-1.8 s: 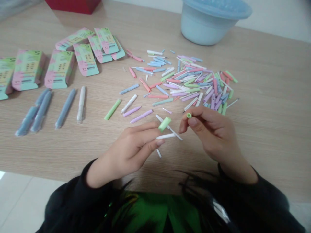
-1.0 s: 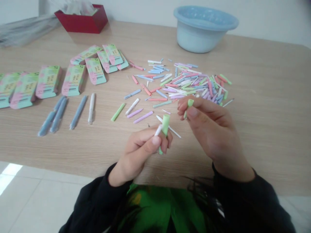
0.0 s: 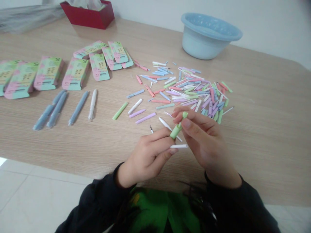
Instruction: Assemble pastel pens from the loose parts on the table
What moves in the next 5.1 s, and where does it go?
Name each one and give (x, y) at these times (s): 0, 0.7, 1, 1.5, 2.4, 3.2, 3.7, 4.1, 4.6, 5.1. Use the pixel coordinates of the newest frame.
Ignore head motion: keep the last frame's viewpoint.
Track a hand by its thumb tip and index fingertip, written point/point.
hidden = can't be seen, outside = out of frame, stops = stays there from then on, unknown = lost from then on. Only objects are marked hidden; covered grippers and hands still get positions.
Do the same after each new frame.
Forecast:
light green hollow pen barrel: (175, 133) (171, 131) (179, 127) (192, 128) (181, 136) (179, 133) (178, 138) (183, 138) (178, 138) (169, 132)
green pen front section with white refill: (173, 147) (169, 146) (168, 140) (153, 119) (162, 133) (162, 129) (159, 132) (163, 131) (185, 108) (181, 105)
left hand: (177, 149)/(174, 159) (174, 149)/(175, 157) (172, 144)/(170, 157) (159, 120)/(144, 142) (158, 136)/(154, 144) (162, 134)/(171, 135) (164, 135)/(160, 134) (168, 133)/(165, 128) (181, 144)/(179, 144) (177, 129)/(182, 130)
right hand: (180, 121)/(175, 123) (174, 133)/(169, 121) (176, 130)/(172, 128) (188, 121)/(185, 127) (182, 139)/(173, 139) (181, 138)/(171, 138) (172, 141)/(163, 135) (167, 136)/(165, 138) (185, 114)/(180, 122) (177, 115)/(170, 120)

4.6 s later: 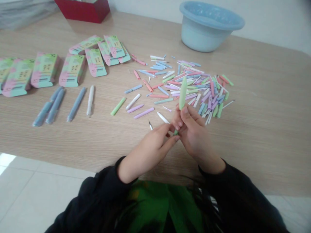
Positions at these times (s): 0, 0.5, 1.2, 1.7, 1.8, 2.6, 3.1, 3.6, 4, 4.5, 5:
light green hollow pen barrel: (176, 131) (167, 126) (159, 125) (160, 126) (160, 128) (159, 131) (163, 133) (164, 130) (163, 131) (163, 130) (164, 124)
green pen front section with white refill: (183, 100) (178, 98) (180, 105) (180, 109) (180, 110) hidden hidden (188, 120) (188, 112) (186, 113) (197, 100)
left hand: (180, 137)/(177, 138) (174, 123)/(181, 124) (171, 118)/(171, 131) (170, 121)/(174, 127) (170, 122)/(174, 129) (165, 134)/(169, 133) (165, 134)/(175, 134) (165, 133)/(177, 131) (167, 133)/(178, 132) (168, 132)/(180, 132) (169, 126)/(171, 133)
right hand: (182, 107)/(178, 115) (174, 108)/(167, 113) (174, 116)/(164, 121) (178, 112)/(166, 119) (179, 109)/(168, 122) unknown

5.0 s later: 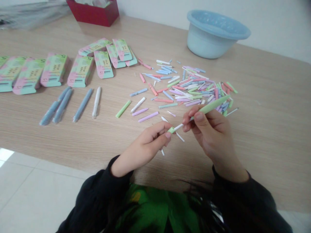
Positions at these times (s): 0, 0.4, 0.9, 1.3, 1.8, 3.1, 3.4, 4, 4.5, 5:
light green hollow pen barrel: (170, 131) (167, 131) (161, 132) (157, 135) (161, 133) (143, 102) (153, 109) (147, 116) (139, 125) (141, 126)
green pen front section with white refill: (205, 110) (191, 113) (186, 117) (182, 118) (189, 115) (195, 108) (191, 113) (179, 120) (180, 117) (183, 119)
thin white ink refill: (162, 151) (162, 151) (162, 151) (162, 151) (162, 151) (162, 151) (162, 151) (162, 151) (162, 151) (161, 138)
left hand: (175, 133)/(176, 140) (172, 134)/(178, 130) (171, 133)/(171, 131) (170, 134)/(172, 132) (165, 136)/(173, 130) (150, 103)/(155, 108) (159, 113)/(166, 118) (149, 118)/(151, 123) (142, 128)/(145, 131) (142, 128)/(150, 125)
right hand: (193, 115)/(188, 118) (180, 120)/(174, 124) (177, 122)/(172, 125) (175, 124)/(170, 126) (181, 121)/(175, 123) (185, 113)/(183, 120) (184, 116)/(182, 123) (181, 124)/(180, 128) (182, 118)/(181, 116) (166, 141)/(165, 145)

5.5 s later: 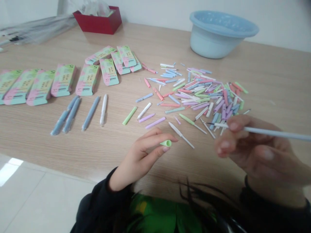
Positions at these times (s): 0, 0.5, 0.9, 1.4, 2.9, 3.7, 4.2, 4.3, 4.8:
light green hollow pen barrel: (166, 143) (173, 150) (172, 150) (173, 150) (173, 126) (177, 123) (159, 122) (158, 125) (149, 127)
thin white ink refill: (262, 131) (243, 157) (217, 151) (206, 147) (189, 91) (191, 103) (186, 116) (185, 118) (182, 125)
left hand: (170, 147)/(181, 144) (178, 153)/(189, 152) (176, 154)/(187, 152) (179, 155)/(186, 156) (178, 116)/(192, 121) (184, 113)/(186, 118) (162, 124)/(164, 125) (161, 126)/(165, 122) (153, 128)/(156, 122)
right hand: (267, 151)/(238, 128) (210, 154)/(198, 160) (194, 157)/(190, 159) (189, 152)/(183, 158) (182, 76)/(183, 92) (189, 91)/(193, 98) (195, 125)/(193, 126) (192, 130)/(189, 131) (188, 133)/(183, 132)

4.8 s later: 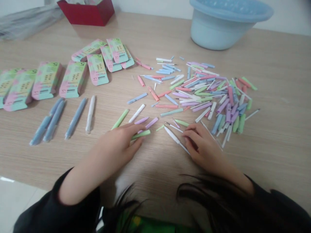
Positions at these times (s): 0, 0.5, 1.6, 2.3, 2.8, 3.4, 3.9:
light green hollow pen barrel: (141, 135) (139, 149) (147, 139) (154, 139) (157, 141) (159, 142) (155, 153)
thin white ink refill: (180, 131) (180, 131) (182, 130) (211, 179) (206, 193) (194, 180) (203, 138)
left hand: (145, 136)/(150, 127) (137, 149)/(138, 150) (144, 131)/(148, 129) (147, 131)/(155, 124) (151, 133)/(155, 131) (155, 133)/(161, 134) (153, 141)/(159, 142)
right hand: (187, 140)/(182, 139) (184, 143)/(175, 143) (184, 132)/(185, 136) (217, 194)/(206, 192) (210, 198)/(214, 225) (195, 184)/(190, 200) (203, 141)/(199, 136)

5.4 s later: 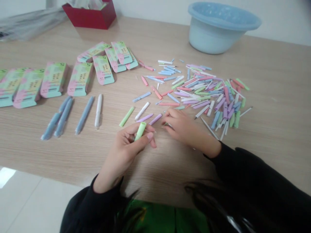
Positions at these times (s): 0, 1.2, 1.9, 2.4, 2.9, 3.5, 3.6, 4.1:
light green hollow pen barrel: (140, 131) (148, 132) (152, 137) (150, 136) (151, 137) (151, 138) (147, 135) (153, 135)
small green pen plunger: hidden (170, 136) (173, 141) (172, 139) (171, 140) (170, 141) (181, 135) (189, 123)
tiny metal spring: hidden (165, 134) hidden hidden hidden (164, 140) (161, 138) (166, 139)
left hand: (155, 134)/(156, 136) (164, 129)/(165, 139) (172, 140)/(170, 144) (169, 139)/(167, 138) (171, 137)/(170, 149) (162, 134)/(160, 150) (159, 132)/(160, 145) (166, 132)/(164, 146)
right hand: (165, 125)/(162, 126) (173, 140)/(172, 145) (168, 147)/(172, 138) (166, 149)/(171, 143) (173, 140)/(164, 142) (173, 145)/(167, 143) (181, 137)/(181, 136) (187, 126)/(181, 130)

